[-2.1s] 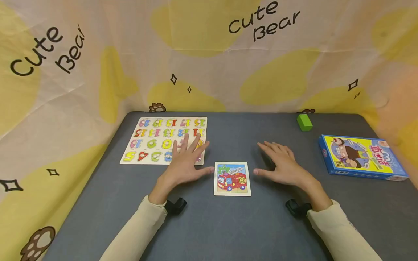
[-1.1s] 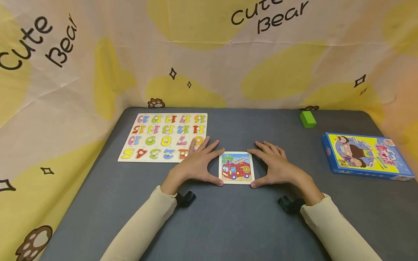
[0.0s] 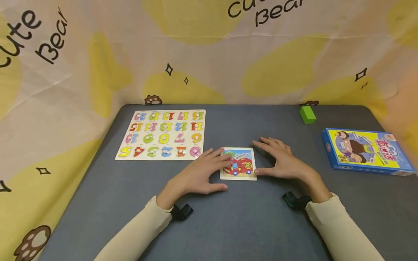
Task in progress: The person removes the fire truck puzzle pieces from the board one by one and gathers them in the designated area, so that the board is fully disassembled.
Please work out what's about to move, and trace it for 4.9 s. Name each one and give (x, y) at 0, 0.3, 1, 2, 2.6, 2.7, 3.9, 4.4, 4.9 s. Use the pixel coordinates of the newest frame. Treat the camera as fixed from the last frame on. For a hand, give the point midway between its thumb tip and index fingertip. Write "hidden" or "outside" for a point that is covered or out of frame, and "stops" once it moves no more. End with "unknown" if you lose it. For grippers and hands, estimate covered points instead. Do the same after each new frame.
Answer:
left hand: (228, 174) (228, 183) (229, 184) stops
right hand: (252, 157) (251, 155) (234, 153) (226, 156) stops

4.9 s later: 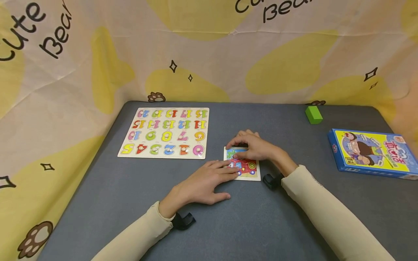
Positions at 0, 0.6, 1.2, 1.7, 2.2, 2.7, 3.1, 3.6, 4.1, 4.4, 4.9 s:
green and blue corner puzzle piece: (231, 153) (231, 153) (232, 153) (232, 153) (238, 137) (237, 127) (235, 124) (235, 125) (235, 122) (235, 121) (239, 117)
right hand: (229, 153) (230, 152) (229, 153) (228, 154) (234, 137) (234, 127) (232, 124) (233, 124) (233, 121) (234, 121) (238, 116)

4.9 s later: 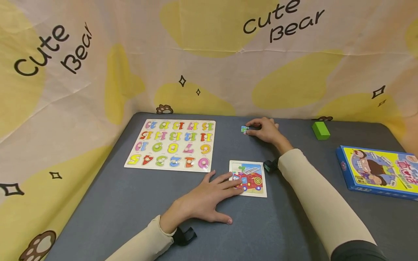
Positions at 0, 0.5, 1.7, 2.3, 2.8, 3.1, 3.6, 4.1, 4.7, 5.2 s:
right hand: (244, 129) (245, 126) (246, 168) stops

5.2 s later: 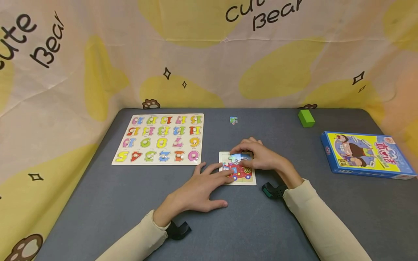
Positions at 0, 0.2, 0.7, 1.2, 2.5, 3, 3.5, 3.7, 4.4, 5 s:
blue and green edge puzzle piece: (236, 157) (236, 156) (237, 157) (238, 152) (249, 122) stops
right hand: (233, 160) (233, 160) (233, 159) (235, 153) (248, 120) (250, 122) (249, 120) (249, 120) (249, 118) (258, 125)

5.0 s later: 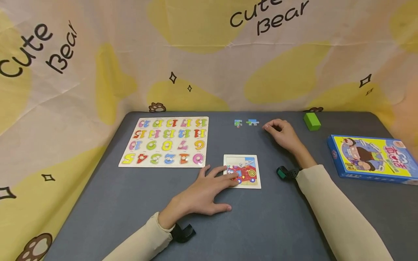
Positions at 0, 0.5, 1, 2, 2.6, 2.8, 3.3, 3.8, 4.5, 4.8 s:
blue and red corner puzzle piece: (250, 161) (250, 161) (250, 161) (252, 163) (251, 162) (251, 160) (251, 161) (252, 160) (261, 146) (268, 138)
right hand: (262, 128) (252, 152) (247, 166) (246, 167) (245, 167) (246, 164) (246, 163) (247, 161) (258, 146) (265, 137)

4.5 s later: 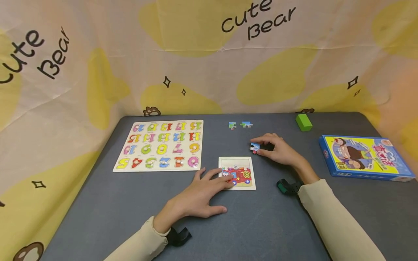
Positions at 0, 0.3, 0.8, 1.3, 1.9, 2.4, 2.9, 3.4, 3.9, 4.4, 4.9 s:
blue and red corner puzzle piece: (255, 147) (262, 139) (264, 131) (263, 128) (263, 128) (261, 124) stops
right hand: (252, 147) (259, 138) (261, 130) (262, 127) (263, 127) (262, 124) (262, 123) (262, 123) (263, 122) (255, 131) (239, 149)

